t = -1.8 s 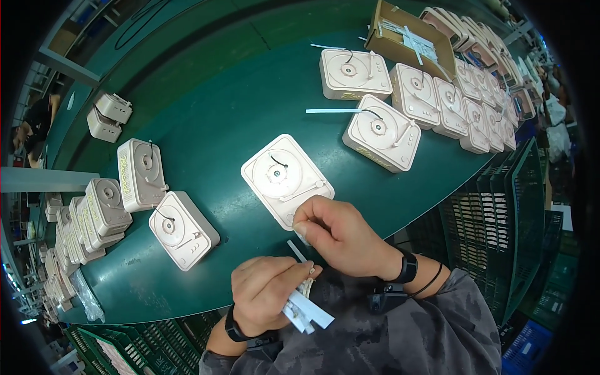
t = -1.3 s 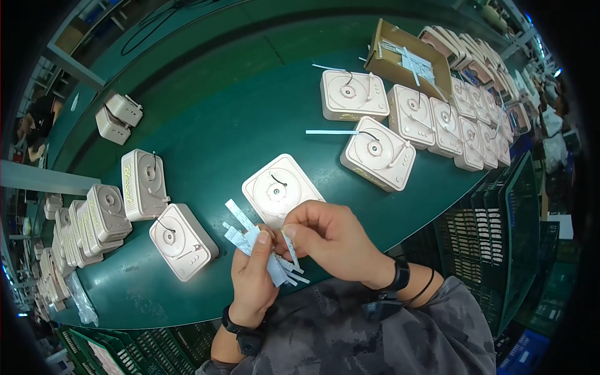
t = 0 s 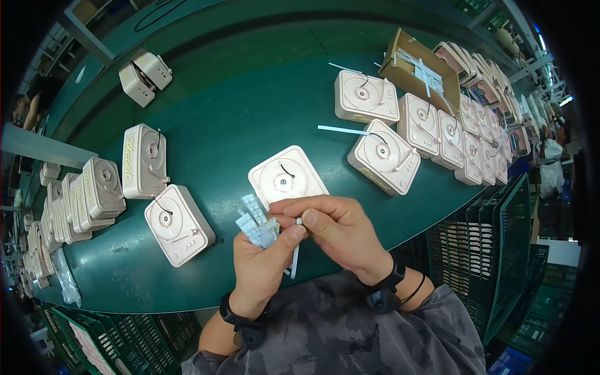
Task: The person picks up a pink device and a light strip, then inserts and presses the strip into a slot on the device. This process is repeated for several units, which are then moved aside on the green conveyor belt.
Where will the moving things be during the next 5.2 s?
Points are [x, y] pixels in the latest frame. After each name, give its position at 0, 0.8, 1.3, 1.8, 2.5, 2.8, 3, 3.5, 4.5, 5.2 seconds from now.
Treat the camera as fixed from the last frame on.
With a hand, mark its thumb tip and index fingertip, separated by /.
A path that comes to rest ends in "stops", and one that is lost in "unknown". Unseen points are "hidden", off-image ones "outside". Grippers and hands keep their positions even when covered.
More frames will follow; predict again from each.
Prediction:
bundle of light strips: [256, 225] [263, 240] [267, 242] [273, 264] [237, 199] [258, 200] [259, 211] [271, 211] [276, 216] [297, 233]
pink record-player device: [288, 185] [288, 185] [288, 185] [288, 185] [285, 192] [308, 211] stops
pale blue light strip: [296, 251] [292, 270] [302, 236] [313, 251] [264, 192] [286, 198] [289, 211] [293, 201] [297, 211] hidden
left hand: [294, 228]/[294, 222] [304, 247]/[296, 241] [305, 246]/[297, 239] [311, 262]/[305, 252] [264, 195]/[260, 194] [285, 203]/[280, 200] [288, 213]/[283, 210] [291, 208]/[288, 203] [288, 217]/[291, 208] [291, 226]/[297, 205]
right hand: [303, 209]/[285, 213] [317, 232]/[317, 227] [314, 238]/[319, 233] [330, 238]/[335, 231] [286, 179]/[287, 173] [316, 196]/[320, 192] [353, 188]/[355, 184] [308, 207]/[308, 198] [313, 207]/[312, 202] [310, 215]/[315, 206]

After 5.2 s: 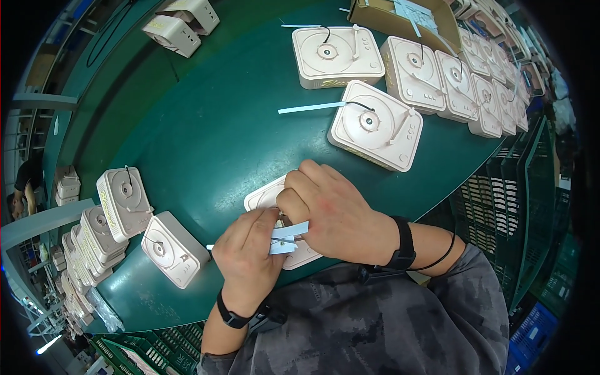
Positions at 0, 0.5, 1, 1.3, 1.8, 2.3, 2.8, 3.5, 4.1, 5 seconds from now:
bundle of light strips: [283, 239] [285, 239] [223, 229] [315, 225] [227, 227] [173, 260] [124, 222] [243, 259] [216, 261] [257, 247]
pink record-player device: [284, 223] [284, 223] [294, 219] [374, 215] [445, 169] stops
pink record-player device: [180, 26] [180, 26] [180, 26] [180, 26] [180, 26] outside [189, 107] [287, 189] [273, 217] [273, 217]
pink record-player device: [125, 203] [125, 203] [125, 203] [125, 203] [125, 203] [125, 203] [125, 196] [195, 220] [164, 234] [164, 234]
pink record-player device: [174, 249] [174, 249] [174, 249] [174, 249] [174, 249] [154, 255] [146, 265] stops
left hand: [278, 230]/[275, 210] [283, 228]/[278, 207] [240, 222]/[236, 219] [319, 226]/[315, 223] [251, 227]/[259, 226] [179, 243]/[180, 236] [133, 214]/[124, 219] [252, 245]/[231, 256] [237, 269]/[248, 274] [267, 254]/[290, 249]
right hand: [294, 216]/[295, 208] [294, 216]/[294, 209] [320, 246]/[314, 187] [378, 259]/[393, 206] [415, 102]/[434, 41] [238, 9]/outside [221, 121]/[226, 72] [318, 233]/[304, 217] [299, 246]/[286, 242] [290, 223]/[286, 224]

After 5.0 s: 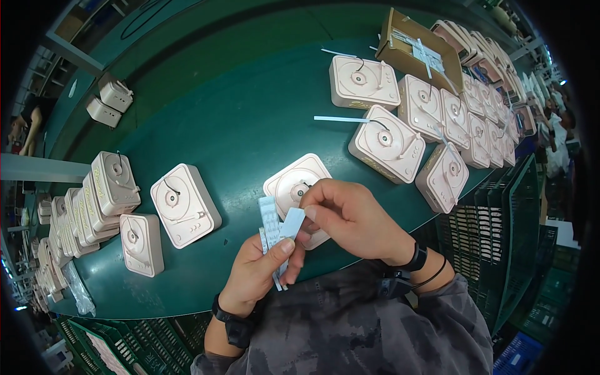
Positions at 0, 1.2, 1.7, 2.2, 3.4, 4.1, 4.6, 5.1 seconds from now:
bundle of light strips: [276, 232] [278, 236] [252, 228] [242, 247] [223, 238] [261, 233] [249, 232] [234, 237]
pale blue light strip: hidden hidden hidden hidden hidden hidden [278, 230] [293, 233]
left hand: [286, 239]/[305, 240] [288, 240]/[297, 249] [266, 224]/[277, 219] [216, 211]/[242, 228] [201, 204]/[216, 207] [245, 214]/[275, 203] [251, 219]/[263, 211] [269, 222]/[269, 216]
right hand: [311, 212]/[307, 214] [354, 179]/[339, 182] [314, 215]/[309, 214] [335, 193]/[324, 193] [298, 277]/[296, 269] [303, 236]/[303, 222] [299, 242]/[301, 228] [314, 244]/[317, 239]

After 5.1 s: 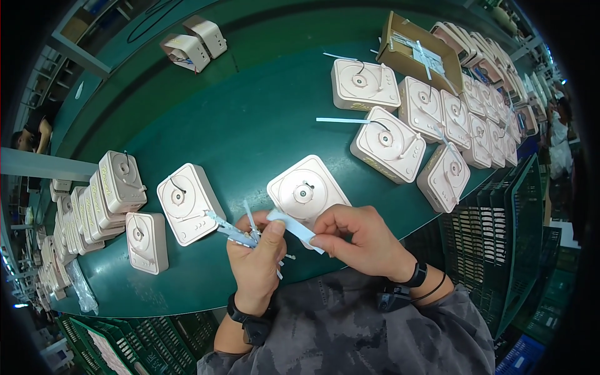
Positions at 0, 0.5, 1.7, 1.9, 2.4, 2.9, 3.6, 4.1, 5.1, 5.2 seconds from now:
bundle of light strips: [239, 233] [263, 238] [268, 249] [273, 249] [235, 275] [268, 237] [219, 252] [196, 277] [223, 242] [235, 231]
pink record-player device: [193, 44] [193, 44] [193, 44] [193, 44] [193, 44] [193, 44] [193, 44] [276, 17] [158, 157] [158, 157]
pale blue light strip: [297, 231] [313, 251] [318, 249] [317, 250] [328, 222] [310, 252] [254, 268] [216, 293] [250, 217] [261, 208]
left hand: [273, 219]/[273, 214] [303, 235]/[300, 232] [313, 242]/[304, 237] [312, 241]/[305, 236] [277, 253]/[273, 250] [282, 213]/[291, 213] [245, 246]/[246, 243] [211, 274]/[215, 271] [251, 224]/[250, 218] [263, 215]/[260, 209]
right hand: [317, 242]/[320, 237] [313, 230]/[311, 224] [317, 236]/[317, 231] [318, 235]/[318, 230] [346, 193]/[345, 193] [306, 214]/[303, 213] [266, 142]/[258, 105] [278, 20]/[292, 8] [295, 148]/[293, 133] [325, 172]/[324, 160]

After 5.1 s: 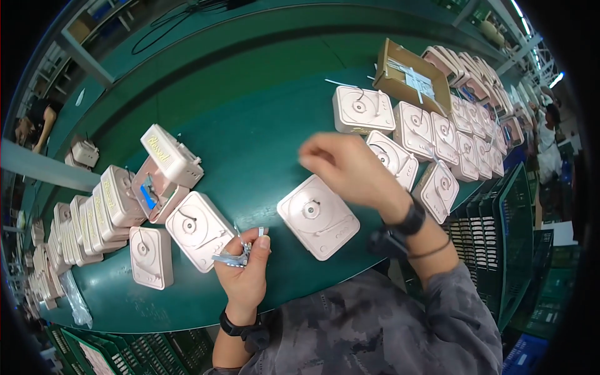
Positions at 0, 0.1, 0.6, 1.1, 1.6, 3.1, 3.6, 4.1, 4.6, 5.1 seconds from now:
bundle of light strips: [234, 256] [247, 246] [281, 223] [279, 218] [280, 224] [303, 240] [184, 247] [222, 237] [267, 242] [269, 245]
pink record-player device: [318, 217] [318, 217] [316, 218] [319, 222] [319, 222] [319, 222] [307, 166] [318, 129] stops
pink record-player device: [201, 231] [201, 231] [201, 231] [201, 231] [201, 231] [201, 231] [206, 227] [249, 219] [308, 233] [308, 233]
pale blue light strip: [262, 232] [272, 224] [300, 209] [301, 208] [306, 212] hidden [275, 164] [283, 102] stops
left hand: [263, 239]/[261, 233] [274, 231]/[270, 225] [297, 215]/[292, 211] [299, 215]/[295, 210] [298, 220]/[297, 216] [302, 239]/[308, 211] [196, 229]/[200, 230] [245, 224]/[246, 227] [293, 242]/[287, 239] [294, 247]/[290, 242]
right hand: [305, 168]/[303, 154] [330, 191]/[330, 180] [315, 211]/[318, 204] [321, 212]/[327, 210] [322, 213]/[323, 208] [324, 220]/[323, 212] [308, 151]/[306, 143] [260, 218]/[254, 206] [298, 221]/[296, 213] [299, 240]/[300, 235]

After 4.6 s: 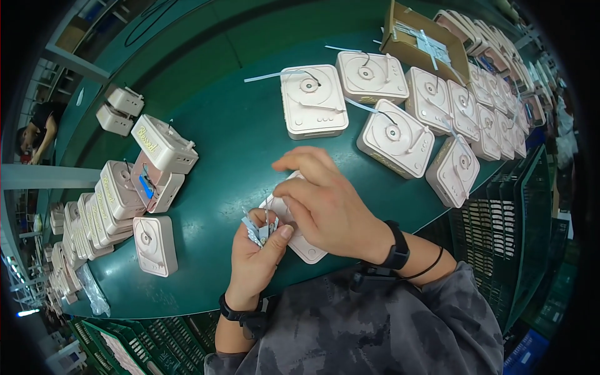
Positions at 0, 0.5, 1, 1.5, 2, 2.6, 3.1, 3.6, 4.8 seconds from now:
bundle of light strips: [260, 231] [262, 233] [241, 232] [227, 228] [250, 223] [261, 224] [264, 224] [285, 231] [280, 221]
pale blue light strip: hidden hidden hidden [254, 214] [276, 208] hidden hidden hidden hidden
left hand: [287, 229]/[281, 226] [289, 234]/[285, 228] [249, 218]/[265, 221] [252, 218]/[258, 216] [274, 214]/[273, 208] [274, 222]/[273, 215] [272, 224]/[274, 213] [273, 231]/[281, 208] [275, 221]/[281, 207]
right hand: [291, 207]/[288, 198] [292, 228]/[292, 222] [307, 207]/[311, 204] [299, 213]/[301, 202] [290, 211]/[291, 205] [294, 210]/[289, 204] [296, 212]/[290, 203] [297, 221]/[293, 210] [300, 210]/[294, 206]

